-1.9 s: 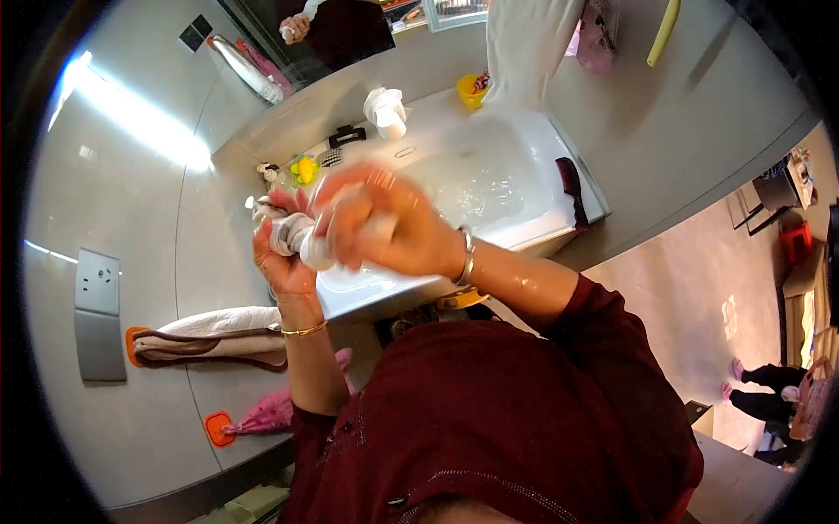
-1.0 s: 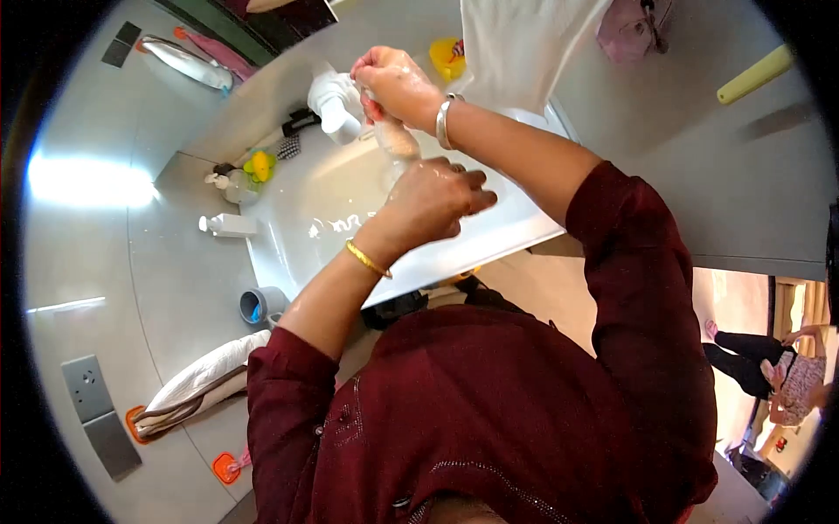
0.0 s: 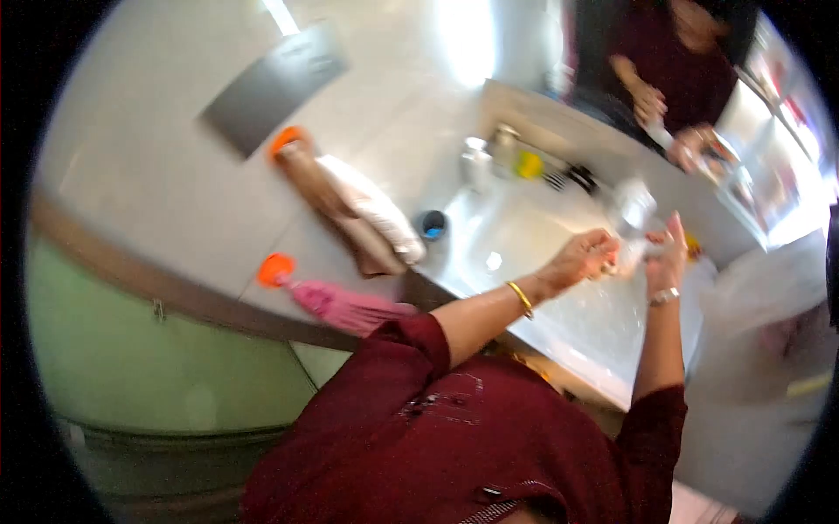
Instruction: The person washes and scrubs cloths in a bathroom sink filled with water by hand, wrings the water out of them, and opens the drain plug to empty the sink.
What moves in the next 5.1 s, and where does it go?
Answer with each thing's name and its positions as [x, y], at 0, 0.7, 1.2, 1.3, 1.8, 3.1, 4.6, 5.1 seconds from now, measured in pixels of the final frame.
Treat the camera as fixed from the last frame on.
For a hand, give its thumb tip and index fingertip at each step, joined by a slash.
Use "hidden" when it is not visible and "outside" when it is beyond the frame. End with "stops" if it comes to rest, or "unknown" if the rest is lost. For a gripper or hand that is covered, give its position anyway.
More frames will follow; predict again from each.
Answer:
white cloth with brown stripe: [631, 253] [436, 235] [447, 240] [458, 246] [600, 266] hidden [374, 414] [439, 481]
left hand: [616, 266]/[614, 257] [444, 209]/[452, 241] [465, 212]/[475, 194] [477, 246]/[485, 202] [572, 211]/[565, 184] [628, 301]/[638, 306] [380, 408]/[408, 390] [435, 494]/[434, 496]
right hand: [675, 218]/[668, 219] [396, 305]/[369, 300] [409, 340]/[393, 345] [436, 347]/[418, 348] [694, 307]/[696, 285] [647, 197]/[650, 193] [392, 424]/[379, 432] [451, 462]/[434, 462]

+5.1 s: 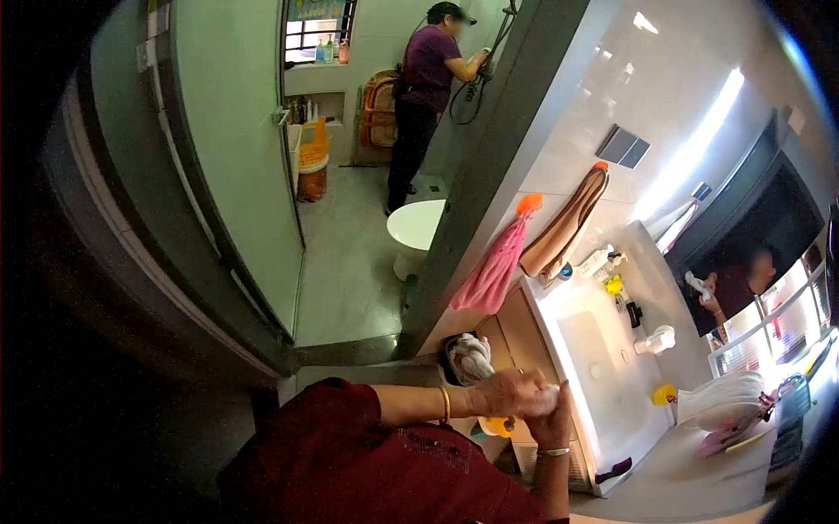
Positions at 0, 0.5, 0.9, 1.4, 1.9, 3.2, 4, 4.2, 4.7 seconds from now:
white cloth with brown stripe: [547, 397] [496, 449] [447, 354] [411, 341] [408, 354] [361, 317] [328, 303] [314, 294] [365, 325]
left hand: [531, 411]/[553, 400] [524, 435]/[514, 440] [441, 355]/[445, 348] [392, 327]/[383, 319] [374, 354]/[378, 340] [328, 273]/[338, 269] [319, 294]/[336, 294] [305, 280]/[329, 281] [353, 302]/[372, 307]
right hand: [565, 384]/[545, 384] [563, 433]/[562, 417] [466, 363]/[472, 346] [425, 350]/[432, 340] [462, 367]/[466, 352] [411, 367]/[414, 353] [405, 88]/[416, 55] [343, 273]/[366, 233] [392, 324]/[388, 325]

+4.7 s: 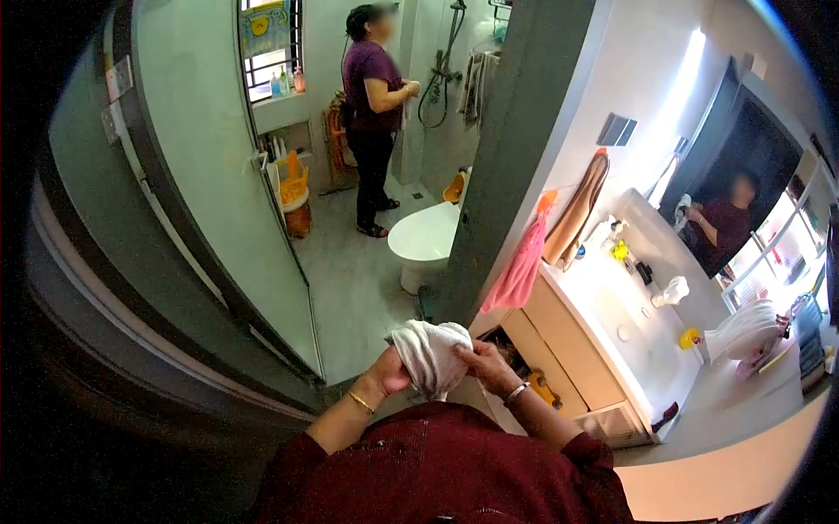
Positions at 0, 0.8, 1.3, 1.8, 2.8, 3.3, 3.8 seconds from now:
white cloth with brown stripe: [433, 355] [458, 370] [462, 327] [414, 382] [465, 376] [487, 396] [507, 390]
left hand: [416, 338]/[434, 337] [411, 348]/[409, 342] [412, 363]/[409, 359] [398, 206]/[394, 171] [423, 368]/[428, 358] [432, 350]/[431, 342] [468, 358]/[480, 346]
right hand: [460, 347]/[452, 348] [518, 363]/[525, 367] [532, 366]/[536, 358] [451, 379]/[450, 380] [504, 373]/[506, 359] [538, 428]/[548, 406] [555, 420]/[558, 410]

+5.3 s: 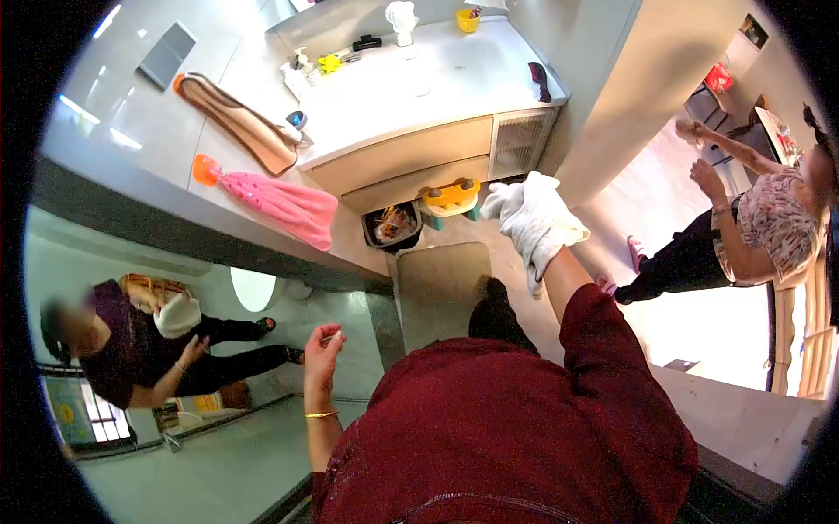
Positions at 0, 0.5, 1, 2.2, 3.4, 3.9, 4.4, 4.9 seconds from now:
white cloth with brown stripe: [534, 219] [527, 153] [514, 136] [504, 140] [528, 134] [515, 140] [390, 171] [361, 174]
left hand: [340, 333]/[338, 326] [373, 224]/[369, 221] [394, 142]/[380, 136] [398, 134]/[377, 135] [394, 136]/[374, 137] [396, 134]/[382, 132] [330, 135]/[324, 139] [317, 173]/[314, 176]
right hand: [516, 190]/[512, 192] [516, 143]/[520, 138] [499, 119]/[502, 120] [499, 121]/[502, 123] [531, 112]/[534, 116] [506, 123]/[510, 127] [395, 152]/[401, 155] [348, 160]/[341, 166]

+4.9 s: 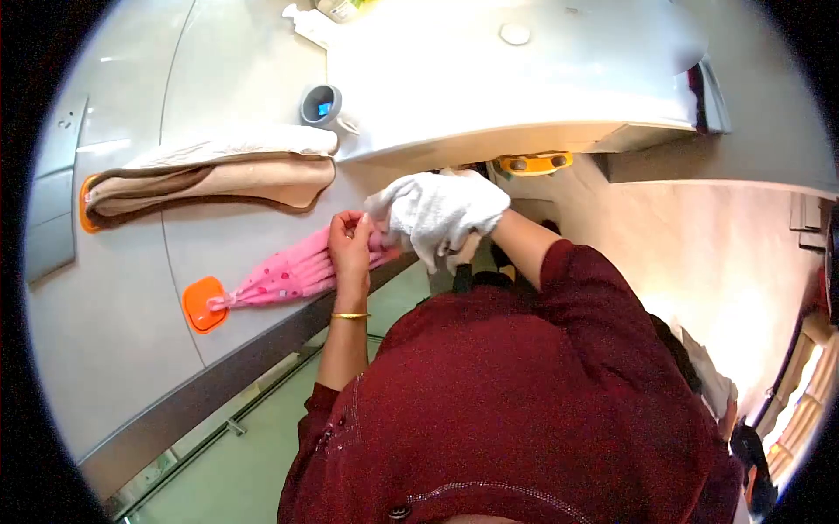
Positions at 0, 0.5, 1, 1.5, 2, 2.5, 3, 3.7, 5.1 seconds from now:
white cloth with brown stripe: [435, 211] [535, 213] [543, 154] [550, 83] [552, 89] [553, 91] [560, 94] [558, 98] [563, 80]
left hand: [368, 216]/[365, 218] [452, 196]/[464, 189] [435, 123]/[452, 112] [479, 41]/[470, 41] [516, 67]/[509, 48] [509, 38]/[507, 48] [516, 25]/[532, 30] [496, 43]/[511, 54] [531, 83]/[531, 72]
right hand: [417, 204]/[406, 206] [520, 215]/[526, 197] [587, 144]/[591, 132] [621, 63]/[628, 63] [549, 28]/[557, 27] [545, 32]/[544, 25] [521, 20]/[531, 29] [581, 22]/[577, 23] [581, 52]/[584, 40]

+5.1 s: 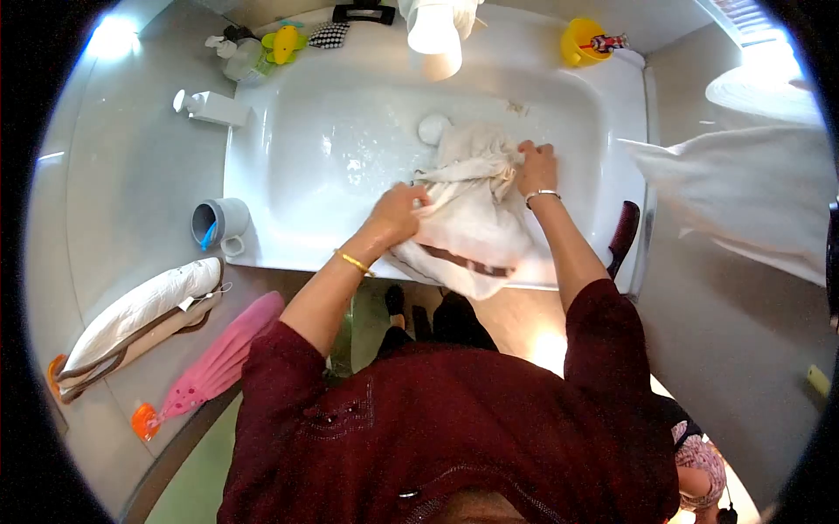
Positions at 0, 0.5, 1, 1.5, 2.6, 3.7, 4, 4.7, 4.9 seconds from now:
white cloth with brown stripe: [467, 210] [371, 206] [168, 193] [425, 194] [441, 178] [466, 171] [430, 208] [612, 198] hidden
left hand: [424, 224]/[430, 206] [352, 258]/[379, 164] unknown
right hand: [501, 172]/[511, 156] [398, 211]/[416, 129] [351, 188]/[352, 156] [471, 184]/[465, 160] [494, 185]/[497, 89] [470, 141]/[488, 114] [438, 234]/[449, 180] [581, 75]/[535, 64] [510, 88]/[476, 95]

